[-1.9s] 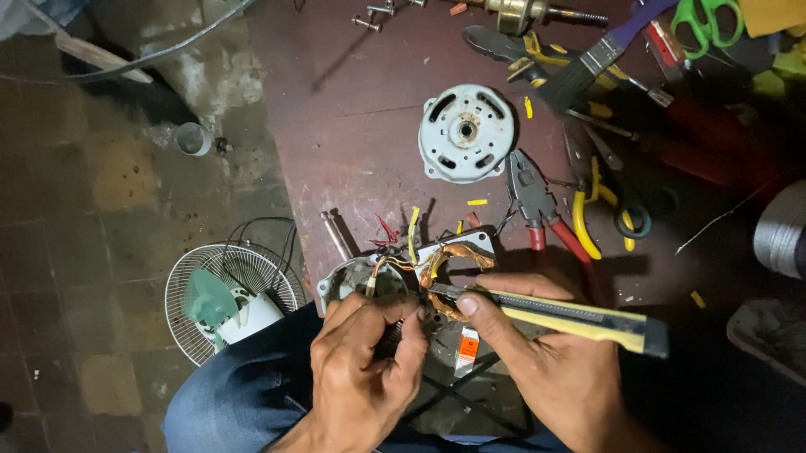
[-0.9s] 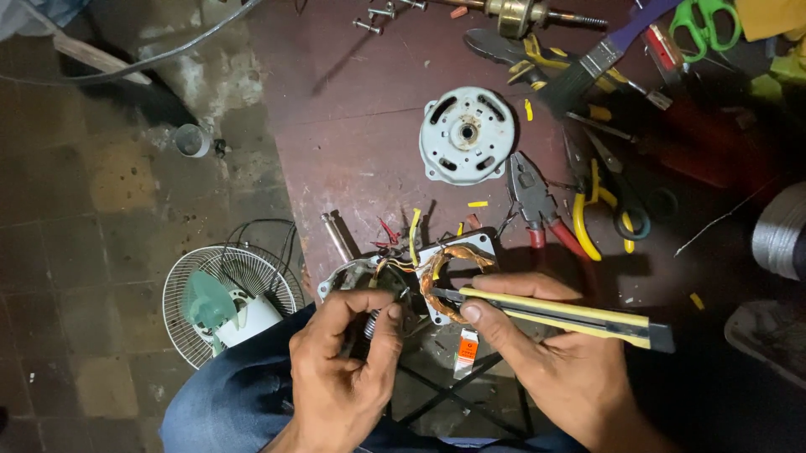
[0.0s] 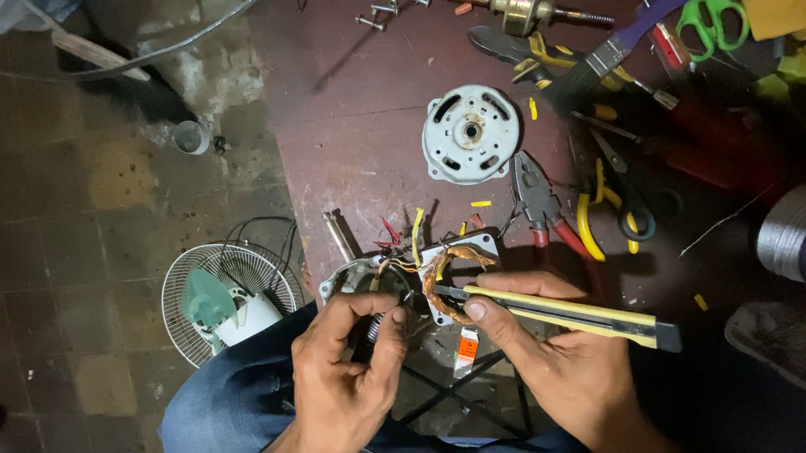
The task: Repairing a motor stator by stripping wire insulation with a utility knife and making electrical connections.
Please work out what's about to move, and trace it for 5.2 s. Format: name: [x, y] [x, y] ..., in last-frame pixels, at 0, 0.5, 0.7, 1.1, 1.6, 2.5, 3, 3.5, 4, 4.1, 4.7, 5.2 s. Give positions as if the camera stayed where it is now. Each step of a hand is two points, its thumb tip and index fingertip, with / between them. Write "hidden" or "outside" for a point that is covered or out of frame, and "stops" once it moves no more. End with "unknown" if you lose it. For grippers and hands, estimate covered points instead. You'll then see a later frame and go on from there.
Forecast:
metal pick with coiled spring handle: [375, 327] [380, 327] [384, 329] [393, 329] stops
left hand: [395, 320]/[391, 310] [401, 320]/[394, 311] [404, 323]/[398, 315] [410, 326]/[409, 316] [414, 323]/[410, 315] stops

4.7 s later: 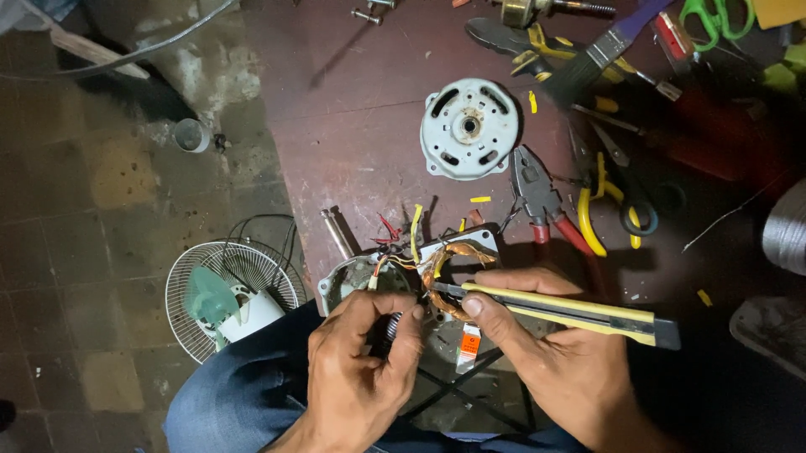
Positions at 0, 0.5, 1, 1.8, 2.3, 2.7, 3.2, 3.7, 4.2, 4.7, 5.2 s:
yellow utility knife: [560, 312] [560, 311] [559, 312] [560, 312] [561, 311] [583, 306] [595, 195] [603, 207] stops
metal pick with coiled spring handle: [393, 326] [396, 325] [397, 326] [372, 324] [373, 324] [373, 325] [374, 323] [423, 359] [531, 296] [490, 296] [487, 296]
left hand: [411, 322]/[409, 313] [416, 319]/[413, 314] [420, 321]/[418, 310] [391, 320]/[385, 307] [391, 320]/[385, 312] [391, 319]/[385, 311] [394, 345]/[373, 310] [446, 387]/[395, 369] [463, 359]/[437, 355] [441, 324]/[418, 326] [439, 323]/[419, 329]
right hand: [476, 313]/[480, 289] [475, 314]/[478, 289] [475, 314]/[478, 288] [475, 314]/[481, 287] [476, 313]/[481, 287] [492, 311]/[498, 280] [596, 230]/[623, 243] [463, 395]/[454, 352] [522, 326]/[510, 288] [478, 314]/[475, 283] [476, 315]/[470, 282]

